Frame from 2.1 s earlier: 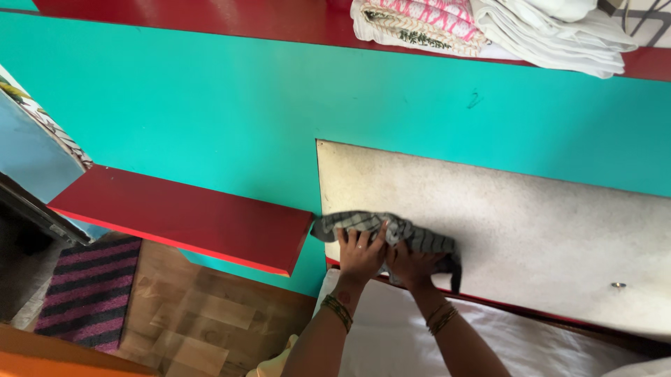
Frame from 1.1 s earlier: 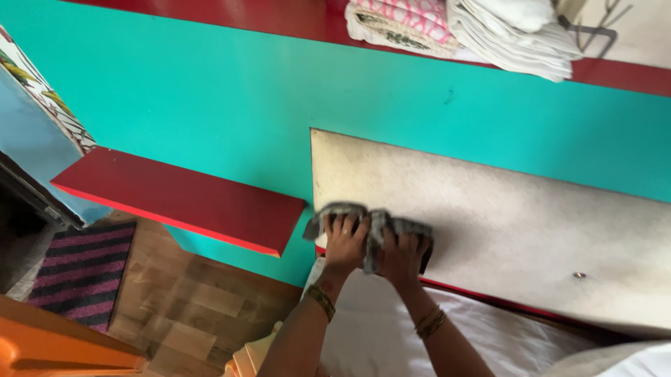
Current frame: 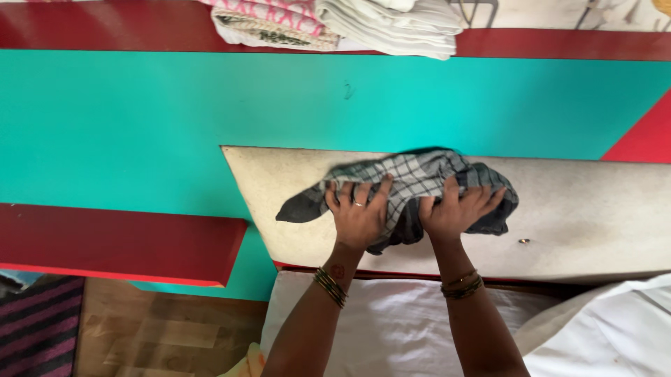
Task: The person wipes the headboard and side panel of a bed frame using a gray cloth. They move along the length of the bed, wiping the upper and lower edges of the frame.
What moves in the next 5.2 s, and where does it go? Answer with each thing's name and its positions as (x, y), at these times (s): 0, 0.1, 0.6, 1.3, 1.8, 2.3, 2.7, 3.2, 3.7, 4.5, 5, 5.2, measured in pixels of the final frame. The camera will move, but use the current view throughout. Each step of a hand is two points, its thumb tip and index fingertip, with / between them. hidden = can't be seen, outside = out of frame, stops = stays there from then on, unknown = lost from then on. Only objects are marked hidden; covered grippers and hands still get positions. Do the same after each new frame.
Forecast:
gray checkered cloth: (409, 188) (412, 192) (387, 233) (362, 263) (361, 234) (295, 163) (305, 170) (305, 189) (305, 229) (323, 283) (341, 283) (353, 258)
left hand: (382, 196)/(388, 177) (383, 203)/(390, 186) (375, 242)/(381, 226) (348, 275)/(360, 259) (317, 236)/(318, 215) (272, 173)/(261, 143) (285, 175)/(282, 150) (286, 201)/(283, 178) (300, 240)/(279, 225) (326, 310)/(318, 292) (335, 287)/(330, 270) (350, 267)/(344, 246)
right hand: (434, 190)/(450, 178) (435, 196)/(452, 184) (397, 237)/(420, 227) (366, 271)/(384, 263) (367, 236)/(382, 221) (313, 178)/(324, 146) (305, 182)/(314, 162) (301, 198)/(308, 187) (304, 237)/(302, 230) (333, 299)/(329, 282) (368, 283)/(371, 272) (389, 258)/(398, 244)

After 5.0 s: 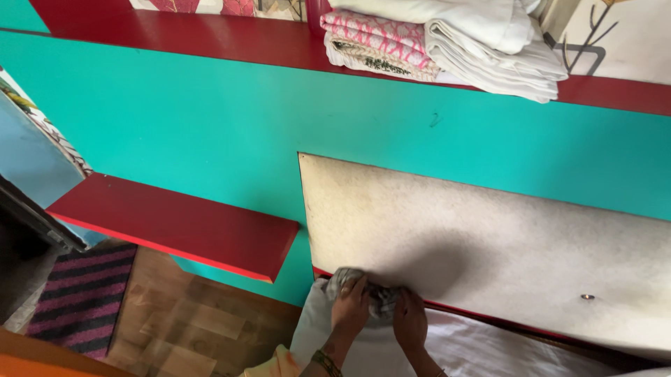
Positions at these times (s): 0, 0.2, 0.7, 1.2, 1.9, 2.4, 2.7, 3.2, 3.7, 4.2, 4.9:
gray checkered cloth: (372, 292) (390, 268) (457, 223) (433, 250) (401, 280) (455, 259) (526, 231) (516, 234) (474, 283) (428, 294) (412, 216)
left hand: (366, 294)/(364, 277) (388, 275)/(385, 254) (443, 244)/(448, 219) (423, 257)/(431, 250) (393, 292)/(396, 284) (433, 273)/(449, 254) (501, 261)/(519, 236) (502, 253)/(509, 242) (459, 284)/(466, 270) (412, 306)/(416, 288) (395, 227)/(380, 211)
right hand: (399, 297)/(403, 288) (425, 275)/(436, 264) (490, 230)/(535, 219) (442, 263)/(482, 255) (411, 298)/(433, 289) (523, 267)/(526, 266) (556, 231)/(613, 209) (541, 246)/(598, 238) (500, 279)/(531, 284) (444, 297)/(482, 292) (436, 226)/(463, 210)

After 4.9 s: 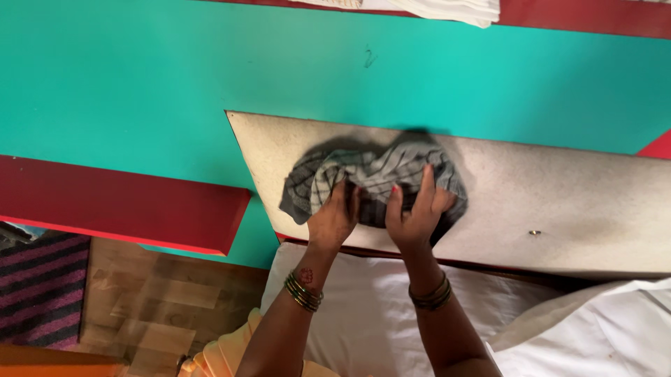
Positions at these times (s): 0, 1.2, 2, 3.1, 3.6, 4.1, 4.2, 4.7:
gray checkered cloth: (374, 180) (340, 239) (334, 268) (135, 339) (134, 318) (76, 318) (65, 330) outside
left hand: (358, 193)/(342, 178) (324, 239)/(324, 227) (322, 276)/(317, 278) (141, 374)/(122, 370) (120, 339)/(97, 336) (97, 338)/(74, 322) (87, 343)/(77, 337) outside
right hand: (398, 189)/(425, 170) (347, 243)/(355, 233) (347, 268)/(348, 258) (182, 311)/(174, 289) (171, 298)/(159, 291) (69, 327)/(37, 335) (61, 332)/(26, 340) outside

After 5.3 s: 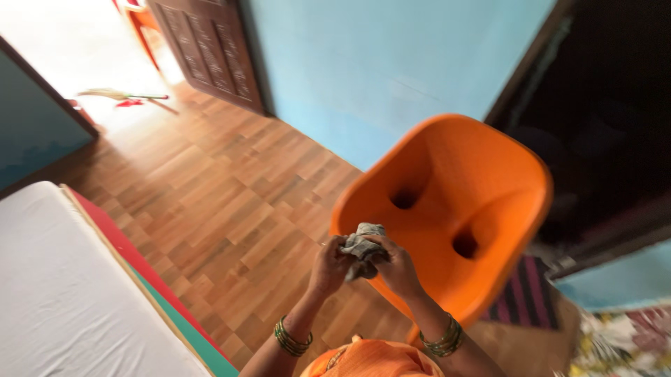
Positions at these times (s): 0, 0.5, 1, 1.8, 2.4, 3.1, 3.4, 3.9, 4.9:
gray checkered cloth: (363, 247) (352, 251) (290, 245) outside outside (23, 355) (63, 300) (34, 320) (79, 270)
left hand: (355, 255)/(350, 243) (345, 241)/(337, 242) (281, 235)/(273, 237) outside outside (13, 348)/outside (21, 315)/(0, 305) (20, 328)/(2, 322) (124, 273)/(125, 281)
right hand: (371, 255)/(365, 240) (362, 232)/(358, 227) (296, 222)/(291, 219) (103, 348)/(78, 353) outside outside (39, 280)/(25, 280) (32, 299)/(18, 300) (60, 240)/(65, 239)

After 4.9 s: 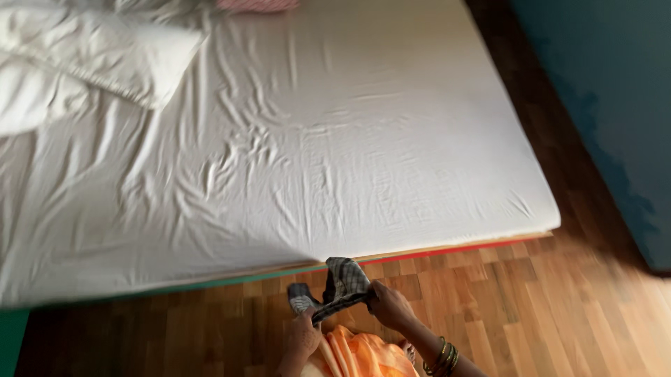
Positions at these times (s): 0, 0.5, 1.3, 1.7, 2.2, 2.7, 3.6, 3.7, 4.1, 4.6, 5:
gray checkered cloth: (338, 289) (319, 273) (277, 216) (281, 193) (291, 181) (289, 180) (251, 184) (256, 183) (305, 181) (309, 180) (287, 179)
left hand: (320, 320)/(316, 313) (306, 277)/(295, 269) (278, 219)/(269, 212) (281, 195)/(276, 187) (292, 188)/(288, 179) (288, 192)/(293, 185) (260, 191)/(255, 184) (266, 191)/(260, 183) (311, 190)/(309, 179) (313, 190)/(313, 181) (287, 190)/(288, 183)
right hand: (365, 295)/(368, 296) (338, 261)/(335, 253) (285, 221)/(290, 206) (285, 198)/(290, 188) (294, 191)/(300, 180) (283, 191)/(294, 179) (261, 189)/(261, 181) (266, 188)/(265, 180) (307, 184)/(313, 175) (306, 187)/(315, 174) (283, 190)/(293, 174)

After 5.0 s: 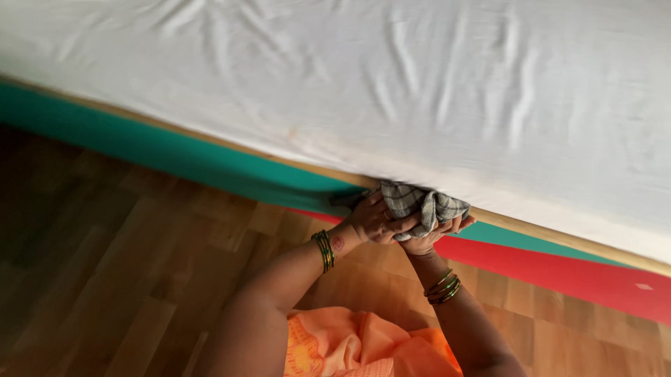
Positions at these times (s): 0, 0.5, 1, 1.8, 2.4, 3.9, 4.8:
gray checkered cloth: (421, 207) (327, 177) (240, 153) (318, 197) (386, 245) (296, 198) (404, 252)
left hand: (409, 226)/(424, 215) (319, 193)/(328, 180) (254, 163)/(228, 147) (345, 209)/(332, 192) (394, 244)/(391, 238) (289, 211)/(280, 193) (375, 253)/(387, 243)
right hand: (398, 221)/(437, 206) (323, 198)/(337, 178) (259, 185)/(250, 162) (325, 208)/(317, 194) (404, 258)/(393, 243) (309, 214)/(304, 203) (440, 270)/(433, 257)

